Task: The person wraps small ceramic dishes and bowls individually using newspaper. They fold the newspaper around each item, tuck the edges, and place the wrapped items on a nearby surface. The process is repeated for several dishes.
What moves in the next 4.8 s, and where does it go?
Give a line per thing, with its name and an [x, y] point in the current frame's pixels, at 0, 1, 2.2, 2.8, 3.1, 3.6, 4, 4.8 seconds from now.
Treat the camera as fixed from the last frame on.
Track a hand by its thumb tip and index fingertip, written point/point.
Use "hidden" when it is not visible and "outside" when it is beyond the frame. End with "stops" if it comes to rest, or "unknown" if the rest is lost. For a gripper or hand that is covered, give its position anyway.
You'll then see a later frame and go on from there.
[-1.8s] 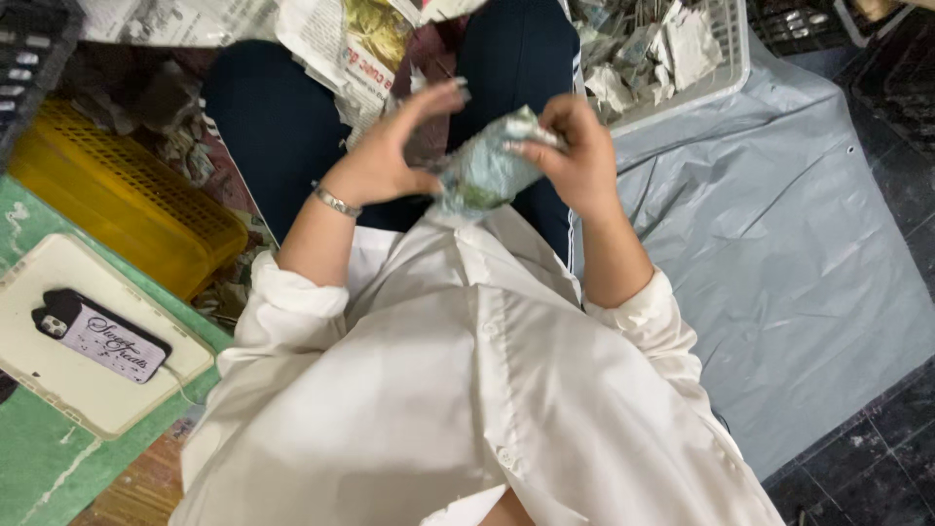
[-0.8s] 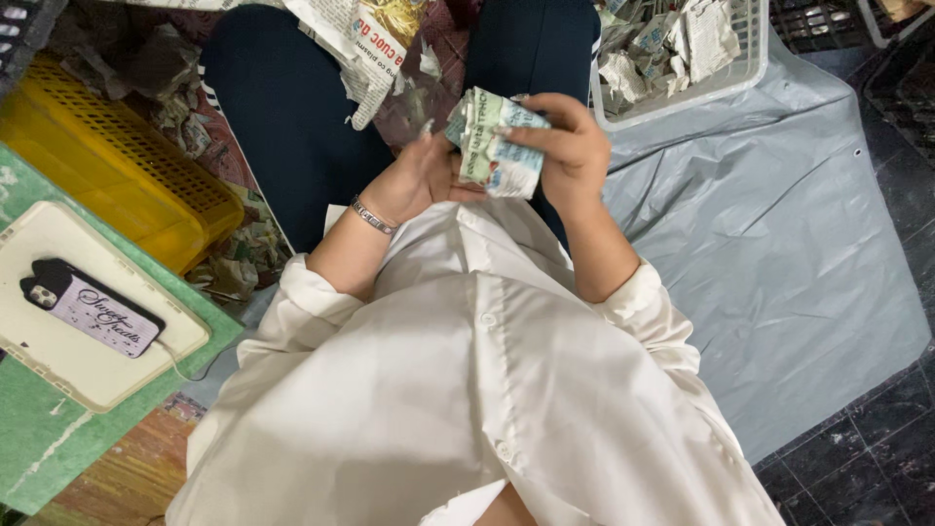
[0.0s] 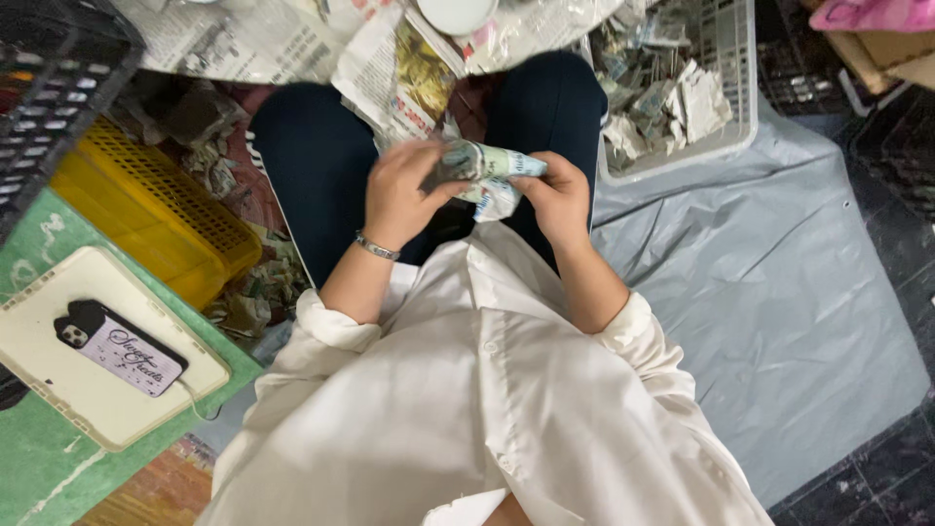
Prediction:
green and blue newspaper piece: [491, 169] [360, 7] [345, 28] hidden hidden hidden hidden hidden
newspaper piece with yellow photo and red headline: [397, 79] [361, 87] [358, 102] [331, 110] [363, 67] outside outside outside
small white saucer: [456, 9] [456, 9] [397, 11] [365, 18] outside stops
left hand: [467, 189]/[446, 145] [345, 90]/[331, 52] [376, 110]/[351, 34] [350, 111]/[347, 73] [347, 67]/[349, 44] outside outside outside
right hand: [515, 179]/[520, 165] [380, 20]/outside [423, 56]/[385, 19] [382, 78]/[352, 26] [410, 64]/outside outside outside outside

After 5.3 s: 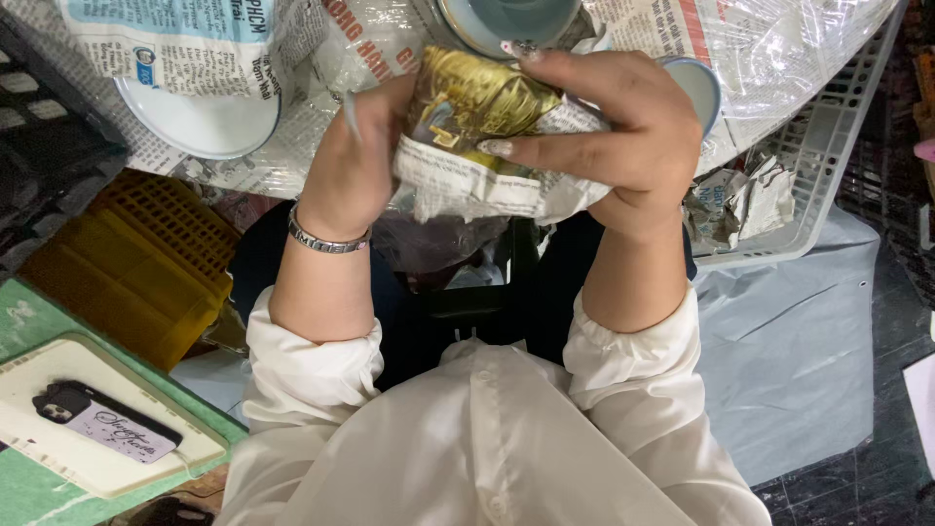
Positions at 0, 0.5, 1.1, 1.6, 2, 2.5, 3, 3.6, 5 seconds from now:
newspaper piece with yellow photo and red headline: [489, 139] [336, 230] [417, 210] [383, 96] [388, 95] [398, 117] [414, 152] stops
small white saucer: [447, 117] [454, 140] [466, 95] [462, 119] [462, 124] [448, 95] [453, 117] hidden hidden
newspaper sheet with blue text panel: [178, 41] [178, 41] [178, 41] [178, 41] [178, 41] [178, 41] outside [390, 86] outside
left hand: [425, 122]/[450, 87] [272, 162]/[345, 197] [402, 178]/[413, 152] [410, 90]/[410, 89] [413, 93]/[383, 71] [412, 42]/outside [292, 27]/outside [385, 144]/[399, 120] [474, 108]/[476, 97]
right hand: [548, 172]/[527, 142] [450, 229]/[428, 132] [471, 171]/[439, 97] [473, 192]/[425, 137] [459, 203]/[425, 146] [442, 203]/[437, 125] [440, 220]/[418, 149] [546, 241]/[611, 10] [628, 76]/[655, 27]

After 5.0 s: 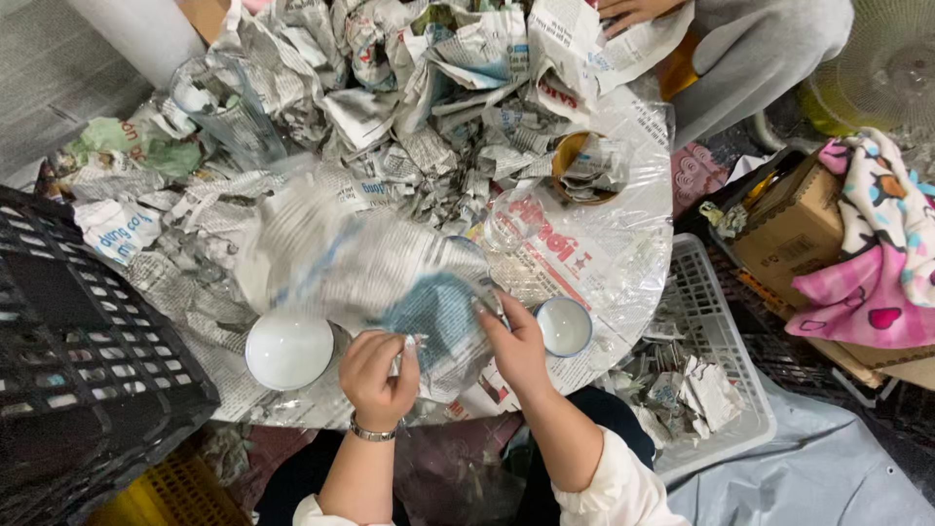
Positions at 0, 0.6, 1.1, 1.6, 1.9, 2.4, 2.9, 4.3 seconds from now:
newspaper sheet with blue text panel: [387, 285] [417, 337] [460, 395] [469, 386] [470, 385] [451, 359] [399, 397] [606, 493]
left hand: [406, 349]/[406, 344] [430, 341]/[387, 309] [446, 364]/[454, 313] [470, 390]/[449, 299] [461, 365]/[444, 309] [436, 349]/[434, 330] [413, 357]/[415, 338] [574, 478]/[565, 426]
right hand: [483, 316]/[484, 295] [482, 333]/[477, 323] [507, 358]/[484, 345] [515, 349]/[488, 344] [498, 332]/[466, 325] [505, 344]/[460, 329] [459, 336]/[442, 290] [620, 474]/[626, 414]

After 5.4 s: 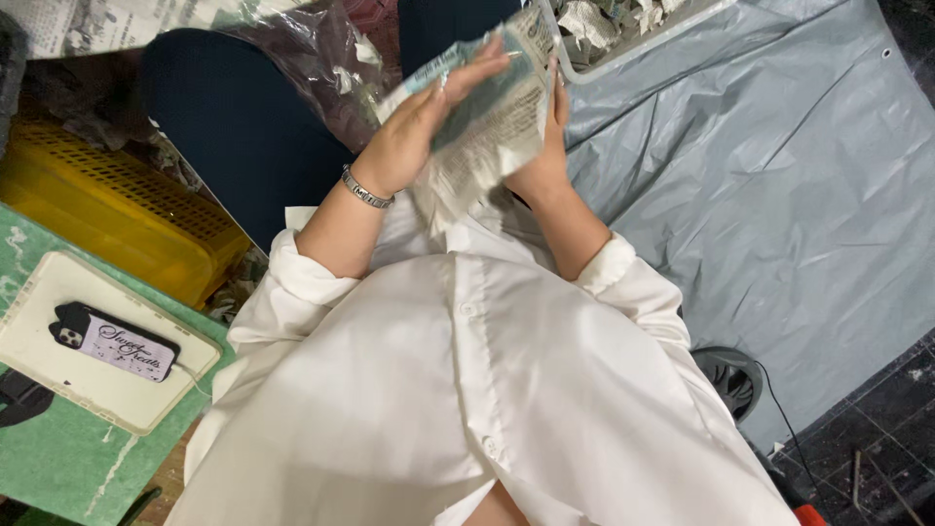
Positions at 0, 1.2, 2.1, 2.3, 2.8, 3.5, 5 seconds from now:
newspaper sheet with blue text panel: [475, 124] [525, 95] [524, 111] [511, 102] [511, 108] [512, 111] [496, 83]
left hand: [439, 95]/[498, 68] [522, 178]/[535, 108] [497, 200]/[476, 110] [480, 91]/[467, 40] [536, 144]/[532, 54] [546, 162]/[560, 64] [456, 145]/[459, 57]
right hand: [514, 99]/[489, 65] [657, 85]/[592, 66] [591, 82]/[595, 73] [570, 75]/[574, 63] [571, 88]/[618, 53] [599, 55]/[594, 46] [497, 153]/[484, 115]

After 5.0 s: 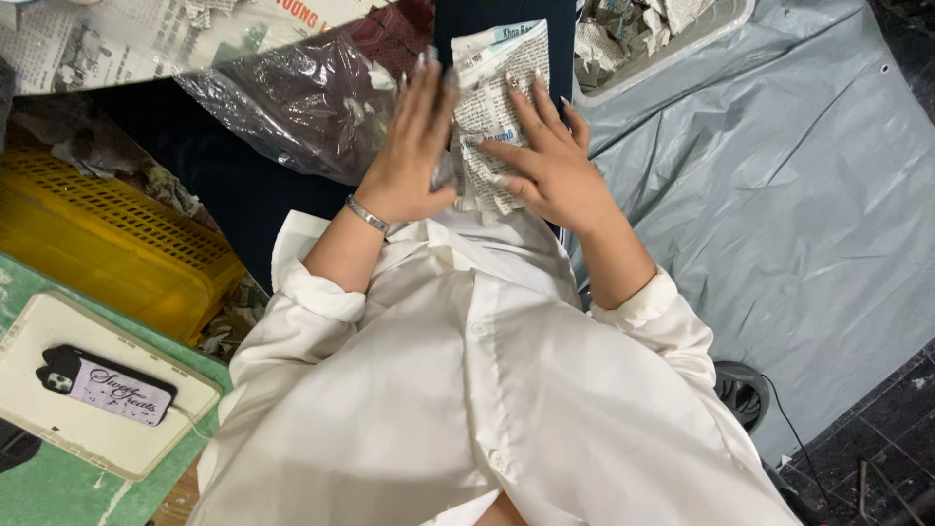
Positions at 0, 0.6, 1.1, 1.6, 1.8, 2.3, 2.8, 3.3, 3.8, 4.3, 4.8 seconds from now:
newspaper sheet with blue text panel: [500, 117] [498, 127] [494, 105] [407, 111] [324, 94] outside [198, 10] [236, 44] [205, 21] hidden hidden
left hand: [459, 174]/[464, 93] [446, 147]/[494, 114] [467, 129]/[463, 129] [402, 148]/[376, 96] [317, 135]/[312, 120] [170, 31]/[200, 20] [207, 28]/[243, 39] [260, 57]/[272, 75] [223, 47]/[267, 87] outside outside
right hand: [501, 183]/[488, 147] [541, 153]/[526, 140] [529, 103]/[552, 104] [460, 119]/[471, 105] [359, 71]/[363, 32] [275, 16]/outside outside [296, 56]/outside [283, 43]/outside [293, 38]/outside outside

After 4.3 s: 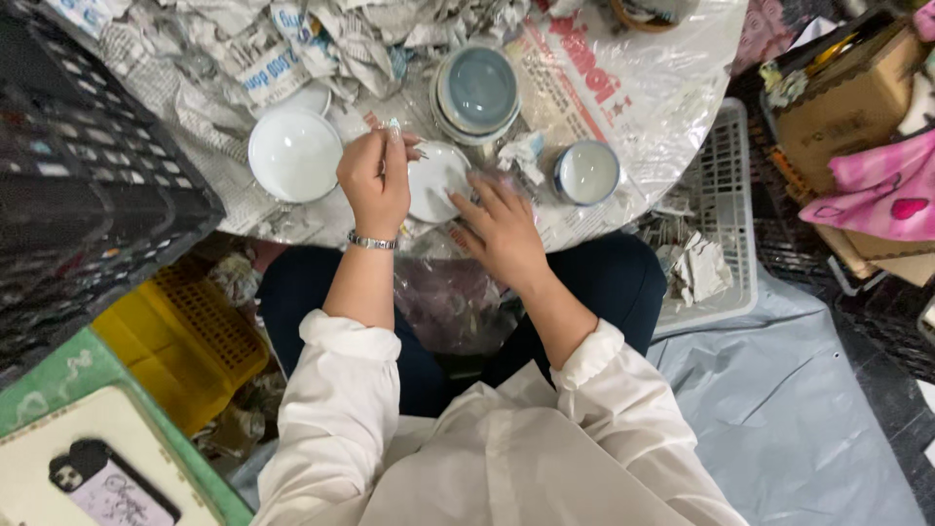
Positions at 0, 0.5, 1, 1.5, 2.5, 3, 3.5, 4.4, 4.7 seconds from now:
crumpled newspaper-wrapped bundle: hidden hidden hidden hidden [438, 128] [436, 126] [439, 125] [460, 124] [474, 155]
left hand: [396, 131]/[409, 145] [404, 136]/[416, 152] [400, 107]/[413, 123] [410, 112]/[422, 123] [414, 155]/[393, 119] [385, 147]/[371, 135] [434, 151]/[390, 104] [405, 138]/[395, 97] [409, 142]/[417, 105]
right hand: [458, 233]/[453, 193] [591, 105]/[582, 102] outside unknown

